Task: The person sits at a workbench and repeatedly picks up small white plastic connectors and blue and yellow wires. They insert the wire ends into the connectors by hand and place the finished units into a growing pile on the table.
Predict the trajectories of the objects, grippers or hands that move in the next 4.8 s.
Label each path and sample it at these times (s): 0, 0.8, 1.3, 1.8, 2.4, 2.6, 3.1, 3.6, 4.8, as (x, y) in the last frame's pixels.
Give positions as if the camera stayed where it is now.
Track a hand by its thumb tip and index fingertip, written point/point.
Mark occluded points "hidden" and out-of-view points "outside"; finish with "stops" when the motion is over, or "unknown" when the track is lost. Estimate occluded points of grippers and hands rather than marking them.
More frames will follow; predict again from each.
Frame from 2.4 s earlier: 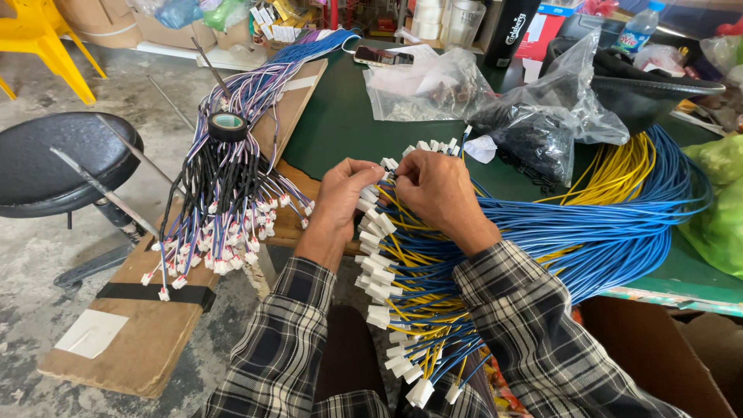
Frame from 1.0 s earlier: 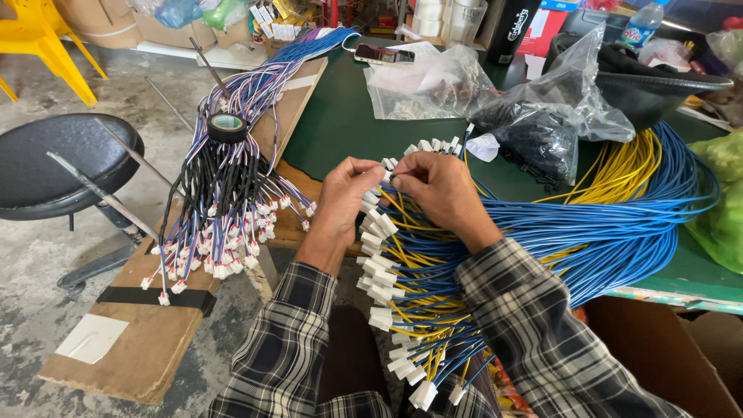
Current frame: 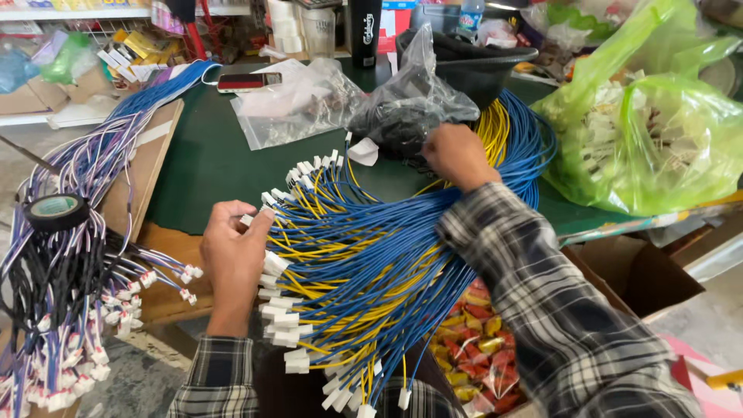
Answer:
white connector with blue and yellow wires: (247, 221) (263, 224) (261, 222) (259, 220) (258, 224) (259, 223) (277, 200) hidden hidden
left hand: (270, 213)/(252, 213) (262, 214)/(253, 201) (264, 208)/(255, 203) (251, 208)/(250, 203) (254, 207)/(252, 202) (256, 205)/(255, 200) (273, 225)/(259, 193) (270, 229)/(269, 220) (254, 228)/(246, 207)
right hand: (427, 152)/(430, 152) (424, 176)/(428, 179) (373, 148)/(355, 139) (271, 213)/(266, 207) (268, 219)/(266, 216) (258, 221)/(267, 216) (280, 197)/(284, 191) (364, 150)/(352, 150) (410, 164)/(401, 162)

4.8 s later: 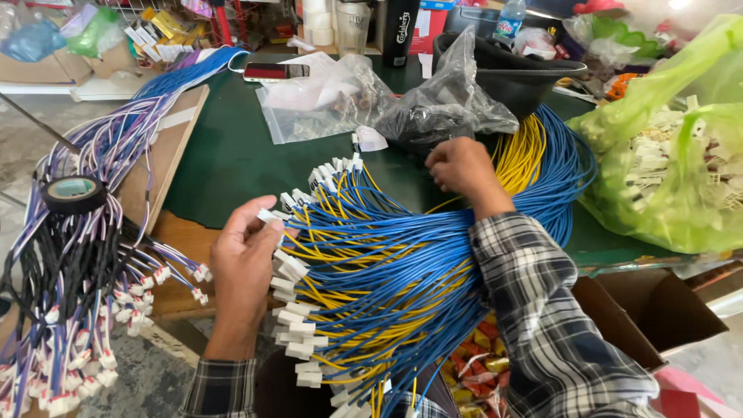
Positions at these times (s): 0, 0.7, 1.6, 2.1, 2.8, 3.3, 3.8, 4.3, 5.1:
white connector with blue and yellow wires: (268, 217) (271, 230) (275, 222) (274, 221) (276, 222) (280, 223) (278, 225) (305, 178) hidden
left hand: (273, 225)/(266, 202) (265, 210)/(259, 197) (268, 204)/(266, 196) (268, 203)/(264, 196) (271, 202)/(273, 196) (278, 197)/(277, 193) (276, 203)/(279, 198) (299, 230)/(267, 190) (346, 244)/(320, 237)
right hand: (435, 172)/(426, 168) (416, 161)/(421, 160) (291, 209)/(283, 210) (286, 227)/(282, 211) (287, 220)/(284, 211) (285, 221)/(285, 212) (281, 227)/(287, 220) (312, 185)/(311, 173) (424, 164)/(407, 158)

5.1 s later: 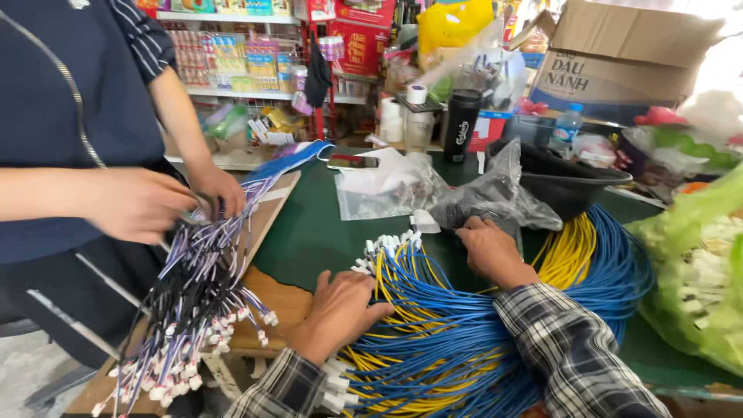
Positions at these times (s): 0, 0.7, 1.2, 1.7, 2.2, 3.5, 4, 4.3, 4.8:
left hand: (391, 308)/(370, 298) (386, 304)/(367, 299) (362, 314)/(366, 296) (364, 333)/(357, 311) (364, 302)/(355, 292) (338, 265)/(336, 264) stops
right hand: (473, 246)/(459, 239) (448, 261)/(446, 258) (511, 270)/(523, 267) (501, 272)/(502, 269) (488, 269)/(491, 270) (358, 278)/(356, 271) (361, 274)/(357, 272) (358, 277)/(355, 275) (354, 279)/(353, 275)

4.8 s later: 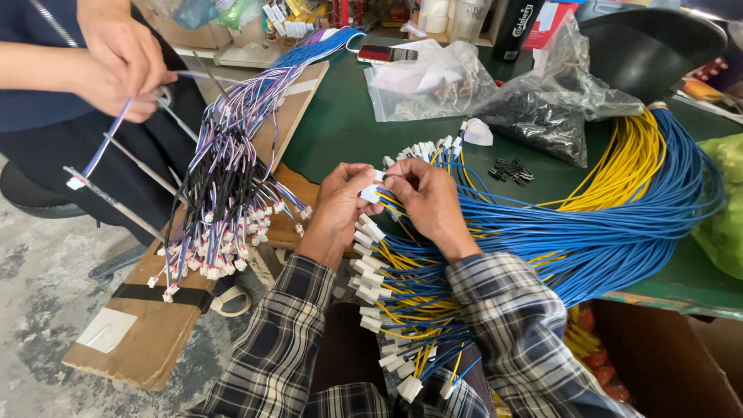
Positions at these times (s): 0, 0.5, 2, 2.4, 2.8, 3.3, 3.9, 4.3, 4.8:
white connector with blue and yellow wires: hidden hidden (363, 188) (364, 175) (376, 173) (380, 182) stops
left hand: (372, 170)/(367, 168) (377, 172)/(379, 167) (395, 210)/(391, 194) (376, 177)/(380, 174) (381, 167)/(378, 168) (386, 172)/(383, 162) (389, 167)/(380, 167) stops
right hand: (386, 182)/(385, 178) (379, 183)/(381, 173) (533, 173)/(529, 165) (522, 169)/(518, 168) (529, 133)/(529, 133) (398, 185)/(395, 175) (398, 183)/(397, 178) (394, 184)/(394, 179) (394, 185)/(395, 183)

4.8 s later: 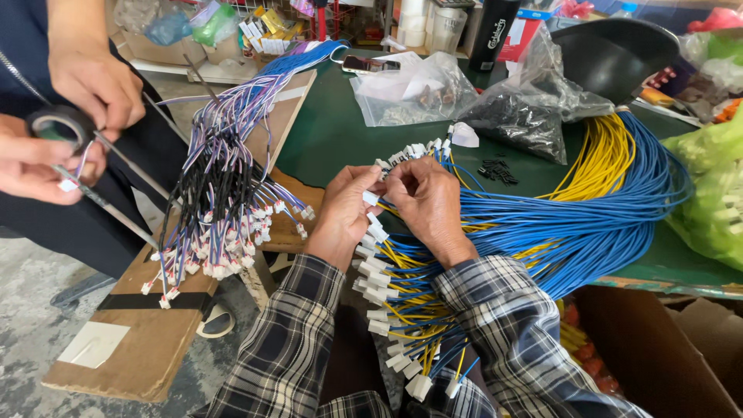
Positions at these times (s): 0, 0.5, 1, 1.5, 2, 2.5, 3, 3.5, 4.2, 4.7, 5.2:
white connector with blue and yellow wires: (378, 181) (379, 180) (442, 148) hidden hidden hidden hidden hidden hidden hidden hidden
white connector with blue and yellow wires: hidden hidden (377, 218) (370, 222) (371, 214) (380, 199) (374, 202) (377, 207) (382, 192) (375, 199) (381, 202)
left hand: (379, 166)/(371, 170) (375, 170)/(373, 173) (394, 233)/(399, 221) (390, 248)/(393, 228) (400, 189)/(398, 184) (403, 173)/(403, 164) (387, 208)/(385, 198) (386, 188)/(385, 193) (386, 192)/(384, 182) (383, 197)/(383, 188) (388, 186)/(381, 184)
right hand: (391, 181)/(392, 180) (380, 186)/(390, 179) (446, 146)/(449, 145) (508, 180)/(505, 180) (516, 164)/(511, 160) (513, 175)/(508, 165) (510, 177)/(507, 170) (513, 177)/(507, 179) (508, 165)/(499, 159) (506, 173)/(503, 163) (456, 165)/(453, 158)

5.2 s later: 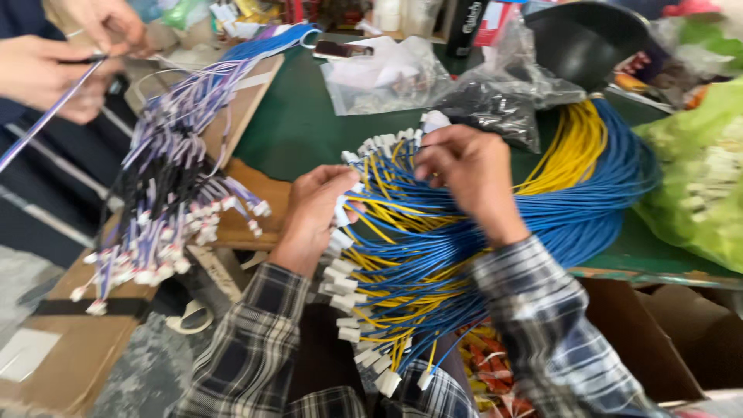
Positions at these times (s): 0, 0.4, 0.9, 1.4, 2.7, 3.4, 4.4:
left hand: (358, 175)/(352, 173) (356, 172)/(352, 175) (358, 171)/(353, 175) (360, 172)/(355, 175) (367, 169)/(369, 175) (376, 244)/(362, 242) (343, 187)/(346, 173)
right hand: (425, 153)/(422, 145) (369, 186)/(358, 181) (372, 187)/(366, 184) (366, 190)/(360, 183) (356, 198)/(367, 181) (479, 146)/(466, 139) (482, 147)/(476, 142)

